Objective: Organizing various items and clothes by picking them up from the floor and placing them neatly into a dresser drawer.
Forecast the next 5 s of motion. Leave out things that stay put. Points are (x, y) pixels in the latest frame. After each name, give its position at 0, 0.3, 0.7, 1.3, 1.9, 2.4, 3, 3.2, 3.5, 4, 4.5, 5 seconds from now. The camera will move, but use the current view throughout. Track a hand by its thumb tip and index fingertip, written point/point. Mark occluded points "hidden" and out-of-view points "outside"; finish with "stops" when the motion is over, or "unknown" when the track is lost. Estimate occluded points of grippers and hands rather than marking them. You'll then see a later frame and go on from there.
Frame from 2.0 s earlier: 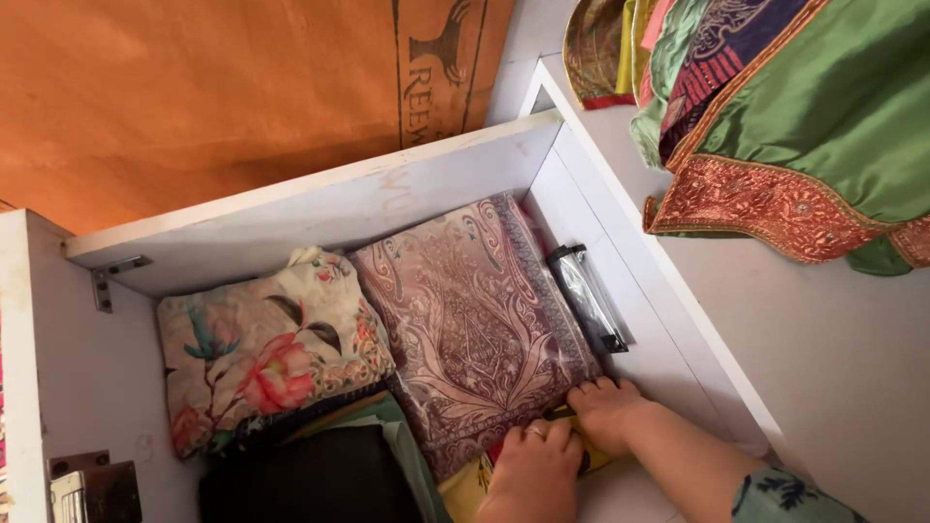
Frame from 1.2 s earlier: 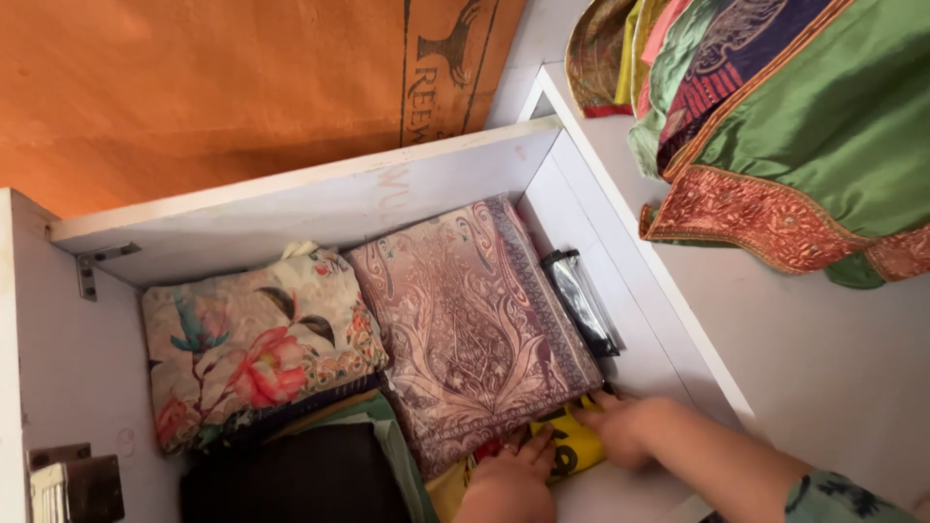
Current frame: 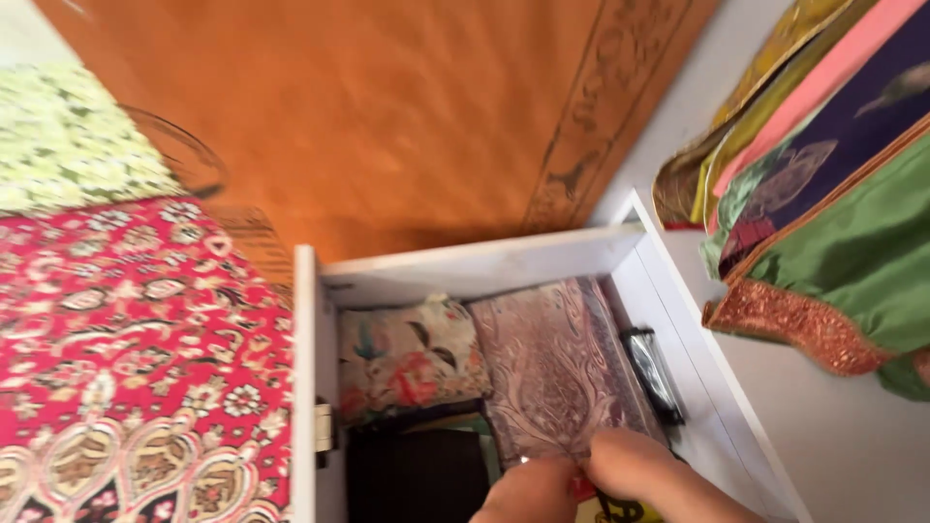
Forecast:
left hand: (561, 512)/(571, 490) (476, 449)/(486, 421) (266, 482)/(270, 419) outside outside outside outside outside outside outside outside unknown
right hand: (588, 466)/(601, 467) (542, 449)/(564, 455) (440, 418)/(474, 425) outside outside outside outside outside outside outside outside unknown

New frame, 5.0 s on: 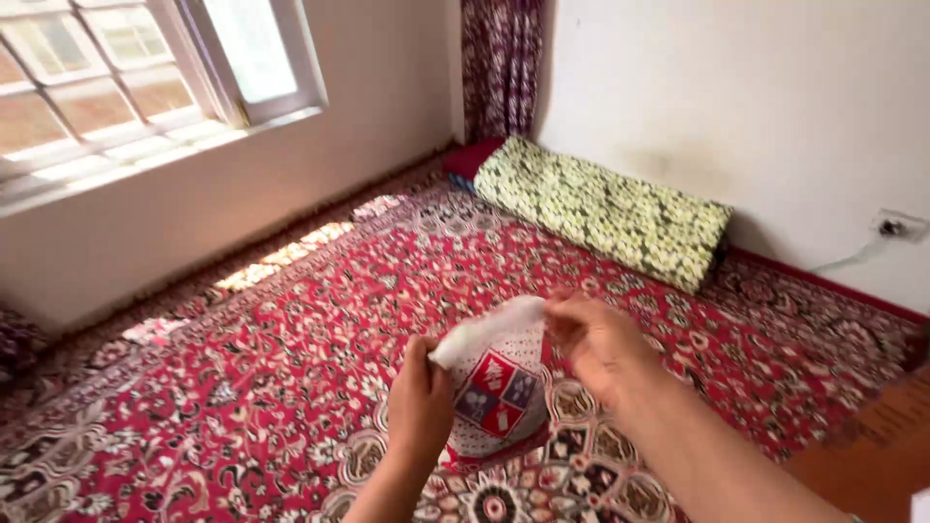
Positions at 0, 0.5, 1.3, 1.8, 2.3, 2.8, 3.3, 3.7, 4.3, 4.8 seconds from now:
red and white printed bag: (494, 385) (494, 315) (485, 302) (480, 338) (496, 330) (520, 286) (785, 406) outside outside outside
left hand: (440, 363)/(434, 353) (430, 251)/(431, 274) (433, 348)/(413, 320) (461, 365)/(444, 304) (459, 328)/(479, 294) (459, 267)/(487, 254) (640, 320)/(609, 303) outside outside outside
right hand: (555, 309)/(556, 294) (511, 280)/(508, 306) (539, 315)/(523, 257) (540, 284)/(488, 217) (520, 306)/(503, 232) (593, 264)/(575, 236) (821, 402)/(810, 365) outside outside outside

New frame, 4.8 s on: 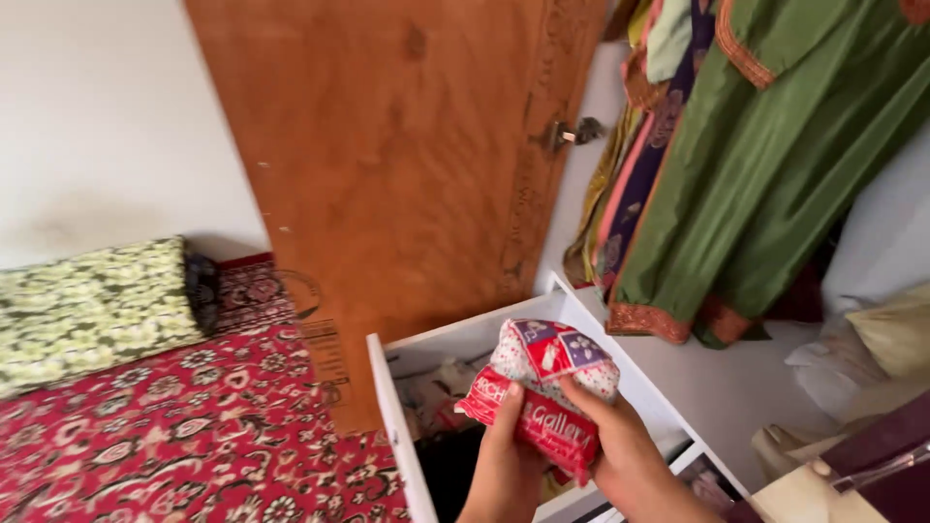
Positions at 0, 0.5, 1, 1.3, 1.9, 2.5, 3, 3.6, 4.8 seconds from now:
red and white printed bag: (543, 395) (576, 395) (577, 450) (574, 463) (574, 479) (576, 469) (574, 475) (571, 476) (568, 449)
left hand: (508, 395)/(542, 380) (563, 387)/(549, 370) (569, 455)/(558, 447) (556, 456)/(550, 460) (547, 461)/(537, 469) (575, 476)/(551, 458) (564, 486)/(551, 461) (555, 490)/(547, 464) (502, 347)/(486, 333)
right hand: (575, 381)/(568, 363) (592, 384)/(579, 366) (594, 458)/(577, 434) (586, 461)/(573, 453) (567, 466)/(574, 472) (597, 477)/(566, 456) (595, 485)/(584, 457) (594, 494)/(585, 467) (535, 374)/(552, 357)

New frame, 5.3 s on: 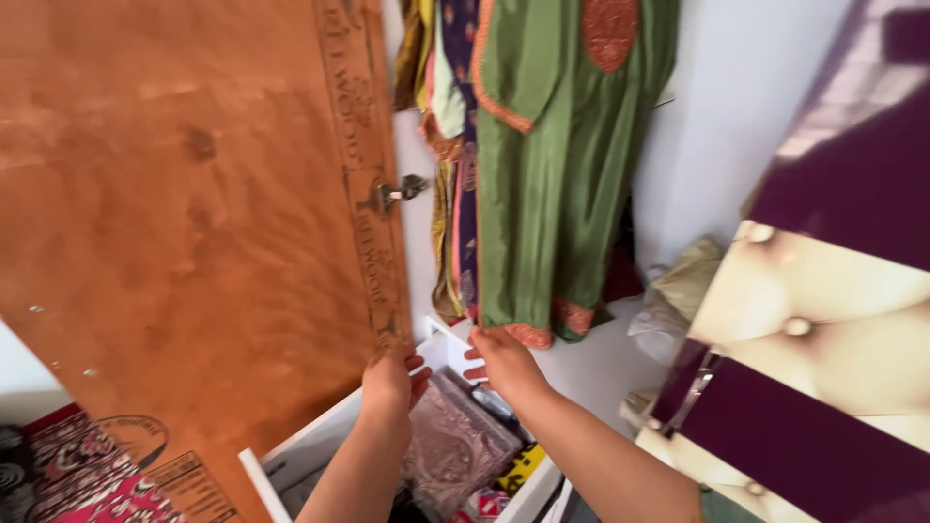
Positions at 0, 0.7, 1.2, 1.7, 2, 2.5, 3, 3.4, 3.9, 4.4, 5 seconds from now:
deep white drawer with lock: (429, 458) (429, 458) (429, 458) (429, 458) (397, 449) (403, 441) (443, 424) (460, 417) (482, 401) (484, 396) (486, 417)
left hand: (402, 348)/(411, 349) (385, 349)/(405, 365) (311, 392)/(341, 402) (304, 431)/(325, 450) (315, 444)/(335, 456) (332, 432)/(358, 440) (397, 404)/(421, 413) (443, 388)/(443, 404) (493, 373)/(477, 370) (506, 388)/(517, 364) (486, 429)/(479, 405)
right hand: (475, 332)/(471, 344) (487, 352)/(488, 355) (401, 400)/(409, 400) (391, 445)/(406, 463) (395, 457)/(410, 470) (416, 482)/(438, 486) (473, 494)/(508, 458) (514, 446)/(550, 396) (533, 434)/(561, 385) (551, 430)/(566, 394) (517, 457)/(532, 419)

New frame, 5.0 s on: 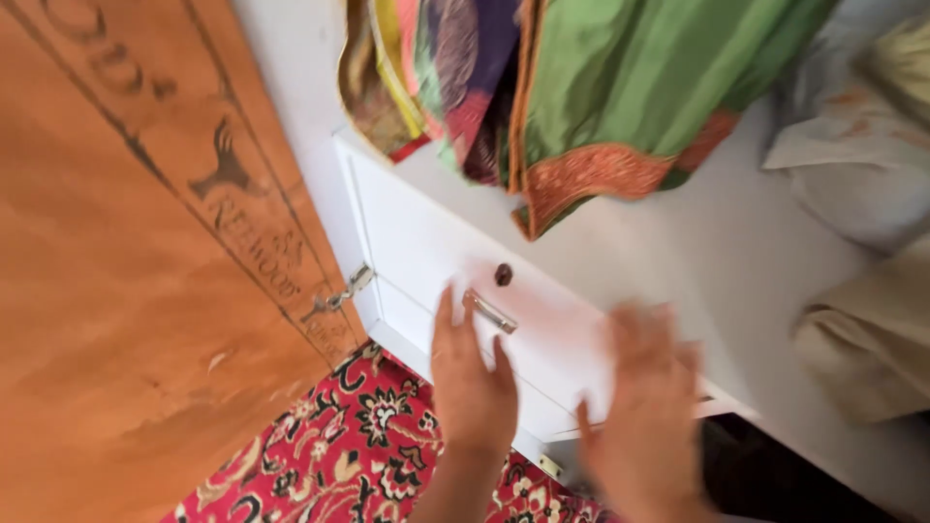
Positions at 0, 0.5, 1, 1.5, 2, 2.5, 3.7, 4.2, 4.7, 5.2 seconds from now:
shallow white drawer: (414, 331) (414, 331) (414, 331) (417, 379) (437, 374) (456, 353) (413, 443) (408, 463) (415, 417) (415, 417)
left hand: (503, 343)/(482, 294) (386, 432)/(386, 430) (384, 444)/(395, 440) (400, 448)/(412, 445) (411, 461)/(426, 462) (401, 483)/(418, 476) outside outside outside outside
right hand: (587, 398)/(624, 316) (485, 440)/(471, 382) (508, 421)/(477, 373) (498, 407)/(472, 366) (458, 426)/(463, 368) (455, 393)/(466, 359) outside outside outside outside

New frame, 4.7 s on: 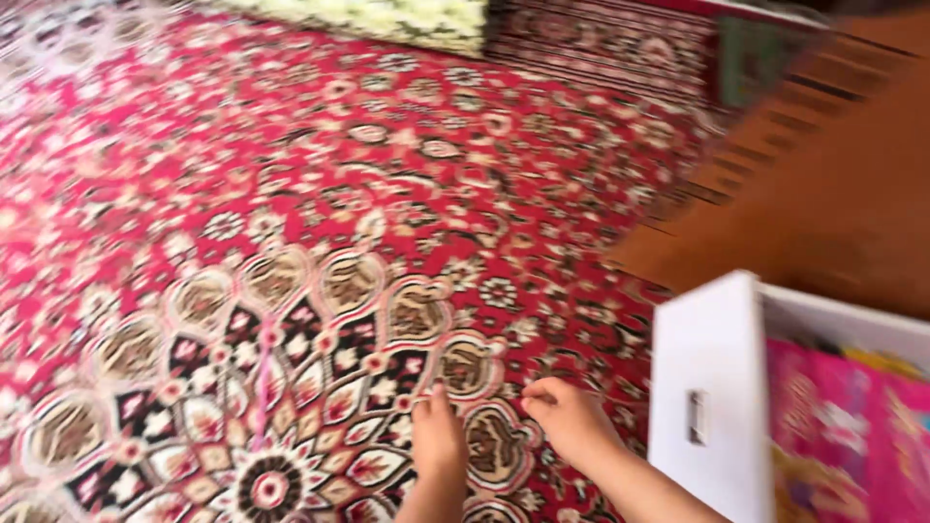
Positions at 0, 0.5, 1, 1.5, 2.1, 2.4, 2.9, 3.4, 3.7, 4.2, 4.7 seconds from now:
thin pink stick: (263, 385) (263, 385) (262, 422) (280, 380) (445, 306) (597, 374) outside (875, 519) (837, 474) (789, 466) (727, 437)
pink Barbie bag: (821, 436) (821, 436) (821, 436) (821, 436) (821, 436) (821, 436) (821, 436) (821, 436) (821, 436) (821, 436) (829, 405)
left hand: (438, 388)/(439, 402) (213, 456)/(227, 471) (158, 466)/(176, 476) (195, 437)/(210, 441) (374, 373)/(378, 376) (518, 439)/(517, 442) (673, 516)/(664, 522) (740, 437)/(738, 437) (759, 390)/(753, 391) (755, 388)/(744, 379) (754, 355)/(749, 345)
right hand: (528, 400)/(530, 393) (310, 411)/(316, 394) (217, 419)/(253, 422) (248, 393)/(258, 398) (413, 317)/(410, 323) (577, 391)/(562, 388) outside (899, 522)/(886, 517) (858, 481)/(855, 476) (805, 479)/(800, 473) (747, 460)/(746, 461)

